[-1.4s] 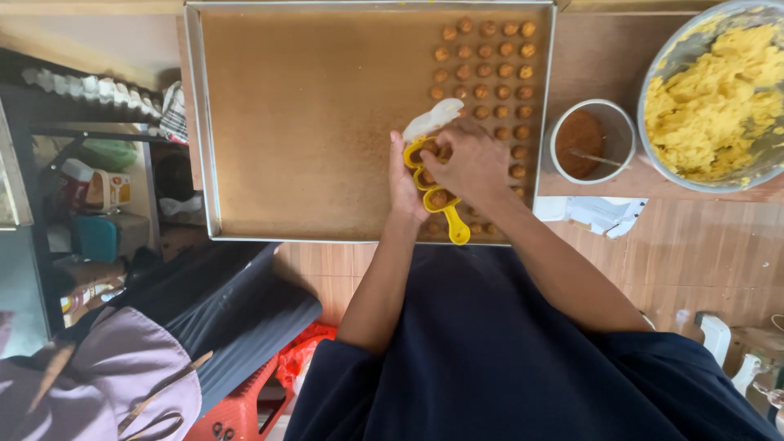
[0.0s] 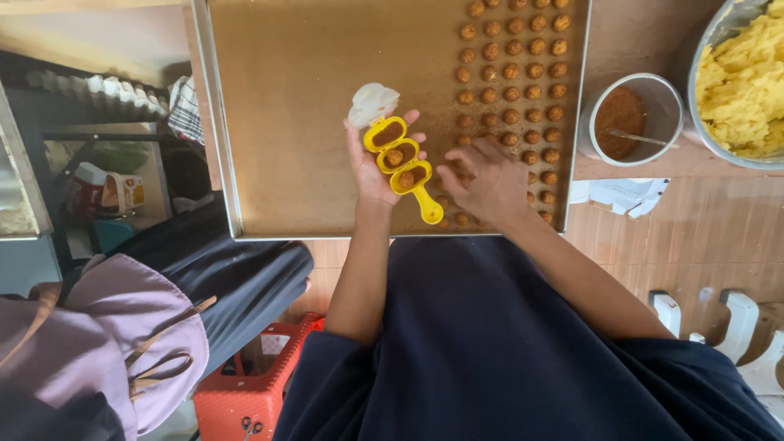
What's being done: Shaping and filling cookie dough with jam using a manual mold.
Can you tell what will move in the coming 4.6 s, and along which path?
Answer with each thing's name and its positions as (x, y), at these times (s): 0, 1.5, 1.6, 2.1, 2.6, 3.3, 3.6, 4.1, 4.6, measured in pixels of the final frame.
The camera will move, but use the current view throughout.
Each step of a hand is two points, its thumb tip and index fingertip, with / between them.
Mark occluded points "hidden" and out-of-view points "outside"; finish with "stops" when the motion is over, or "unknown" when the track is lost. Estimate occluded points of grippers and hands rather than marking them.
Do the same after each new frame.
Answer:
yellow three-cavity mold with clear lid: (398, 157) (399, 154) (399, 154) (409, 152) (379, 150) (385, 160) (414, 151) (469, 137) (522, 132)
brown coated dough ball: (394, 157) hidden hidden hidden (441, 165) stops
brown coated dough ball: (407, 180) (404, 176) (405, 176) (417, 174) (428, 163) (442, 150) hidden hidden hidden
left hand: (343, 124)/(390, 108) (342, 124)/(388, 106) (343, 124)/(389, 108) (357, 120)/(401, 106) (320, 126)/(365, 106) (330, 132)/(373, 115) (364, 121)/(406, 107) (408, 105)/(464, 84) (471, 95)/(522, 79)
right hand: (443, 168)/(455, 157) (443, 175)/(456, 157) (443, 175)/(462, 158) (414, 187)/(431, 169) (451, 135)/(462, 133) (444, 157)/(456, 137) (445, 155)/(440, 143) (634, 130)/(638, 122) (636, 129)/(643, 136)

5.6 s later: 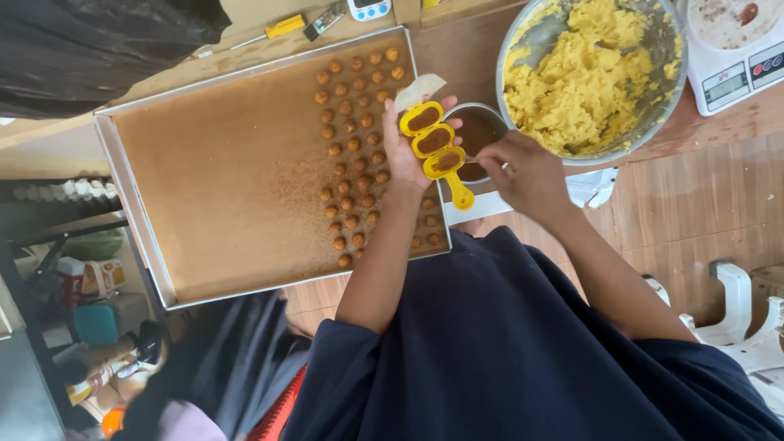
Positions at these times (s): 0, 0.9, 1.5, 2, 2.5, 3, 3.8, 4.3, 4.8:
yellow three-cavity mold with clear lid: (434, 141) (433, 146) (468, 146) (472, 148) (472, 150) (469, 149) (468, 156) (473, 155) (476, 153)
small metal spoon: (470, 160) (497, 157) (513, 155) stops
small piece of yellow dough: hidden hidden hidden hidden hidden (656, 91) (609, 75) (657, 87) (636, 96)
left hand: (383, 104)/(430, 93) (383, 114)/(427, 100) (418, 116)/(460, 99) (421, 122)/(463, 105) (422, 125)/(465, 105) (419, 123)/(461, 103) (415, 128)/(459, 111) (419, 127)/(463, 113) (424, 124)/(470, 109)
right hand: (482, 161)/(483, 158) (488, 170)/(491, 161) (552, 137)/(534, 131) (637, 84)/(642, 67) (614, 85)/(624, 74) (662, 76)/(650, 76) (601, 83)/(605, 75) (667, 71)/(656, 72) (651, 60)/(625, 82)

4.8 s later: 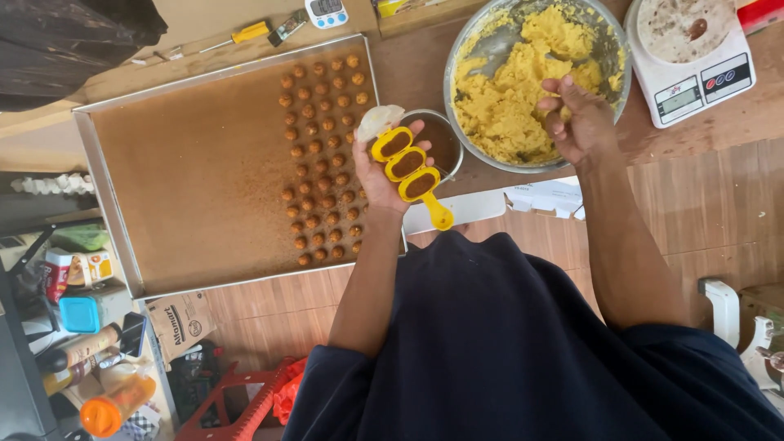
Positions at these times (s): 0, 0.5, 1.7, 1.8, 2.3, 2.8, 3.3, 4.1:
yellow three-cavity mold with clear lid: (407, 164) (409, 164) (399, 153) (401, 150) (405, 153) (413, 161) (427, 161) (421, 165)
small piece of yellow dough: (564, 110) (542, 103) (545, 92) (546, 91) (544, 107) (527, 121) (485, 127) (410, 144)
left hand: (354, 135)/(398, 121) (356, 136)/(401, 121) (361, 123)/(396, 108) (357, 124)/(394, 106) (364, 123)/(402, 108) (366, 133)/(406, 117) (377, 127)/(423, 118) (371, 132)/(416, 122)
right hand: (574, 76)/(553, 96) (555, 90)/(537, 87) (549, 78)/(532, 76) (563, 73)/(536, 80) (558, 82)/(532, 104) (547, 98)/(515, 111) (479, 133)/(475, 113) (532, 146)/(545, 119)

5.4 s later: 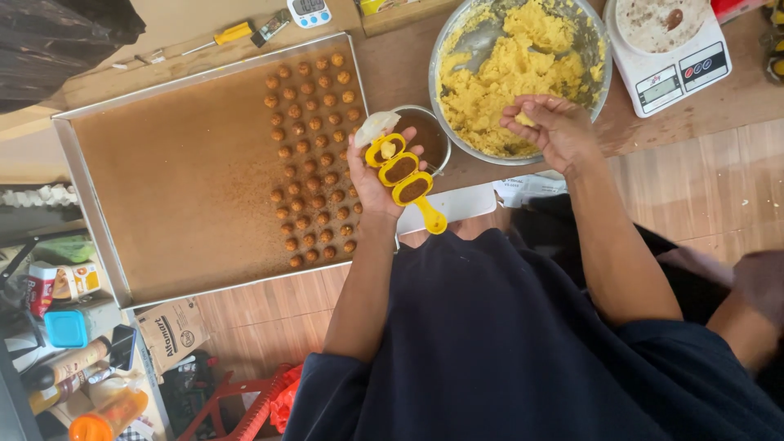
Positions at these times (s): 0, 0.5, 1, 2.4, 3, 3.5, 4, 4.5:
yellow three-cavity mold with clear lid: (399, 169) (405, 169) (415, 172) (405, 172) stops
small piece of yellow dough: (388, 149) (394, 150) (406, 147) (394, 153) stops
small piece of yellow dough: (526, 118) (500, 132) (414, 166) (403, 170) stops
left hand: (347, 139)/(391, 127) (354, 140)/(398, 128) (366, 134)/(410, 126) (355, 141)/(397, 133) stops
right hand: (527, 103)/(516, 103) (501, 123)/(497, 118) (410, 181)/(414, 156) (543, 104)/(532, 100) (506, 110)/(512, 105) (542, 112)/(531, 112) (520, 104)/(524, 109) (520, 108)/(523, 106)

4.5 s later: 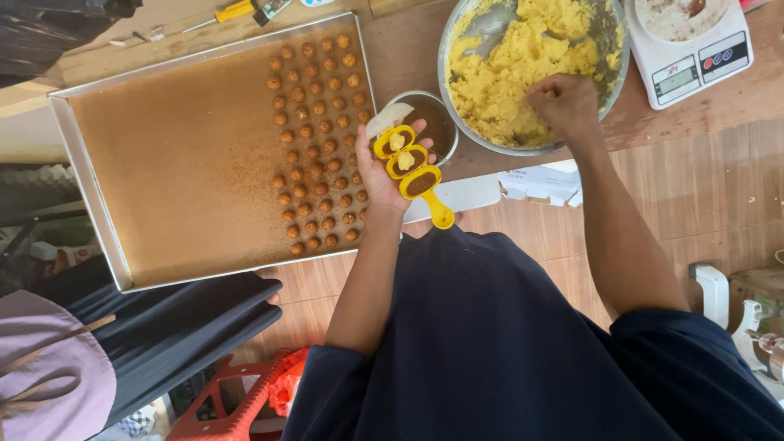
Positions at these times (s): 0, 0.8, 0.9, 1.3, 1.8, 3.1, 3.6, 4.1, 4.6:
yellow three-cavity mold with clear lid: (408, 162) (408, 161) (408, 161) (410, 158) (412, 158) (408, 161) (407, 162) (389, 161) (325, 176)
small piece of yellow dough: (397, 142) (397, 142) (397, 141) (399, 138) (401, 137) (396, 140) (397, 142) (379, 142) hidden
small piece of yellow dough: (405, 160) (406, 161) (406, 159) (407, 157) (410, 156) (405, 158) (406, 160) (388, 159) hidden
small piece of yellow dough: hidden (542, 88) (543, 84) (522, 95) (458, 141) (420, 175) (409, 186) (397, 181) hidden
left hand: (358, 129)/(400, 121) (359, 129)/(401, 120) (359, 129)/(401, 119) (359, 126)/(402, 117) (362, 126)/(405, 117) (358, 126)/(407, 113) (361, 127)/(407, 118) (340, 129)/(384, 115) (287, 157)/(306, 132)
right hand: (532, 95)/(534, 92) (548, 79)/(538, 75) (541, 81)/(535, 71) (527, 88)/(521, 79) (468, 129)/(454, 127) (432, 178)/(413, 167) (424, 190)/(404, 177) (409, 185)/(389, 176) (374, 161)/(371, 180)

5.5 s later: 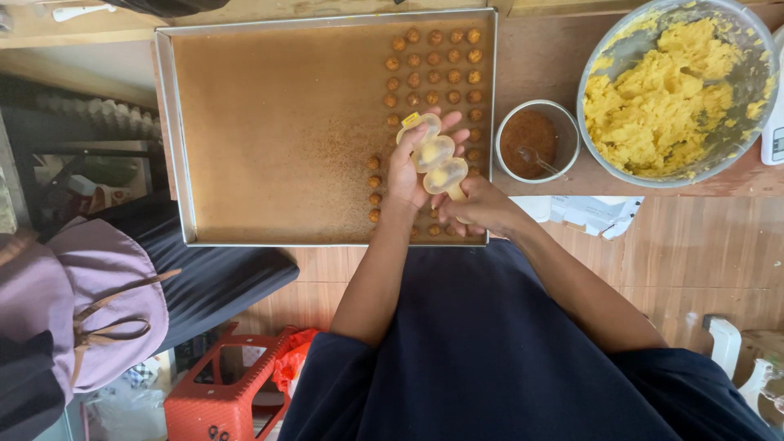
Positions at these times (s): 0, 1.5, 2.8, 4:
yellow three-cavity mold with clear lid: (434, 154) (445, 140) (438, 162) (447, 148)
left hand: (421, 127)/(437, 109) (365, 131)/(404, 105) (368, 128)/(408, 106) (427, 125)/(429, 105)
right hand: (441, 213)/(438, 204) (449, 193)/(443, 197) (473, 209)/(460, 207) (470, 197)/(462, 200)

